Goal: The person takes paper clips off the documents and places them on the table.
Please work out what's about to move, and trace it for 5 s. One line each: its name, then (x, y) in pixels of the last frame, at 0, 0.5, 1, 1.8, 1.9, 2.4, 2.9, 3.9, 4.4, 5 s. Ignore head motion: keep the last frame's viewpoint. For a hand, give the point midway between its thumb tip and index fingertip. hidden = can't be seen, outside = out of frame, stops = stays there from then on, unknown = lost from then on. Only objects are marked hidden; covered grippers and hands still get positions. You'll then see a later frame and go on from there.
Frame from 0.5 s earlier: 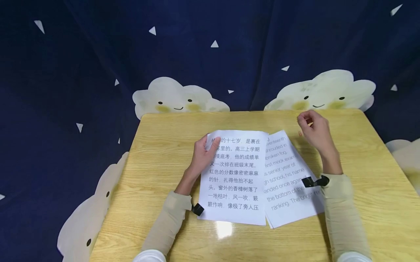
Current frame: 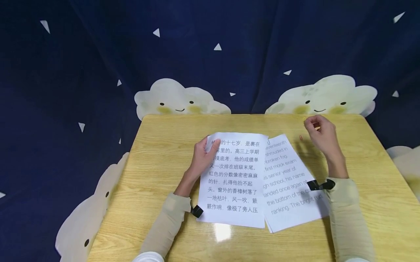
Chinese text document: (234, 178) (233, 178) (233, 178) (232, 178) (232, 177) (232, 178) (232, 177) (211, 171) (204, 175) (203, 176)
left hand: (223, 140) (222, 140) (222, 140) (221, 140) (221, 140) (221, 140) (221, 140) (201, 137) (194, 141) (188, 137)
right hand: (308, 121) (314, 125) (316, 127) (314, 134) (313, 135) (313, 138) stops

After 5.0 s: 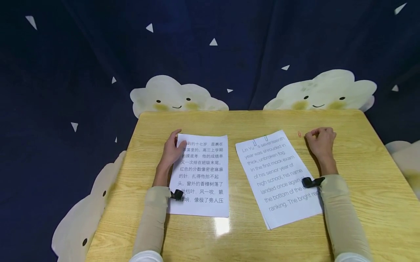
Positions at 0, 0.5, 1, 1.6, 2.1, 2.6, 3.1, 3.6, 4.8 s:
English text document: (282, 178) (282, 178) (282, 178) (280, 179) (280, 181) (284, 184) (281, 184) (272, 185) (266, 183)
left hand: (185, 135) (199, 132) (236, 158) (243, 150) (247, 147) (254, 151) (253, 149) (251, 145) (248, 143)
right hand: (312, 135) (316, 131) (295, 138) (289, 147) (291, 149) (287, 140) (275, 135) stops

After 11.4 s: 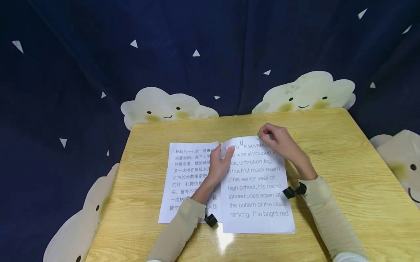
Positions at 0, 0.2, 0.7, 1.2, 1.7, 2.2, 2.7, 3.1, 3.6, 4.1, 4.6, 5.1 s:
green paper clip: (258, 137) (258, 136) (258, 136) (258, 135) (258, 135) (259, 134) (260, 132) (263, 131) (265, 130) (267, 129) (271, 128) (276, 127)
right hand: (261, 135) (261, 134) (262, 134) (261, 134) (262, 134) (262, 133) (263, 132) (266, 131) (268, 130) (271, 129) (273, 128) (278, 127)

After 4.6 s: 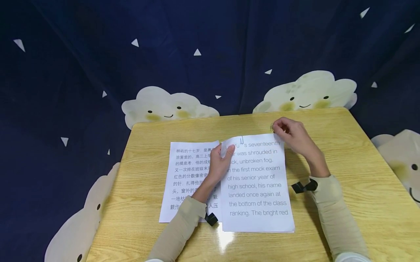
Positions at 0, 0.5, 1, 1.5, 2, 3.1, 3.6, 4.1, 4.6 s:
green paper clip: (272, 127) (277, 127) (281, 126) (286, 126) (288, 126) (288, 132) (288, 134) stops
right hand: (274, 128) (279, 126) (284, 126) (289, 125) (291, 126) (291, 131) (291, 133) stops

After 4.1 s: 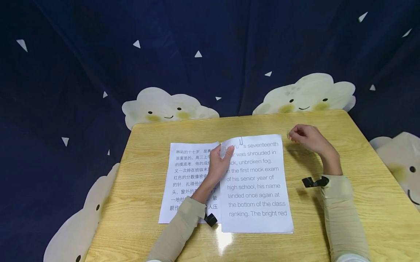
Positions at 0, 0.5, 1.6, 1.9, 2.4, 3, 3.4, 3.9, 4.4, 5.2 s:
green paper clip: (288, 136) (289, 137) (289, 141) stops
right hand: (291, 135) (293, 137) (292, 139) (292, 141) (293, 143) (292, 145) (293, 145) (294, 145) (295, 144) (295, 132)

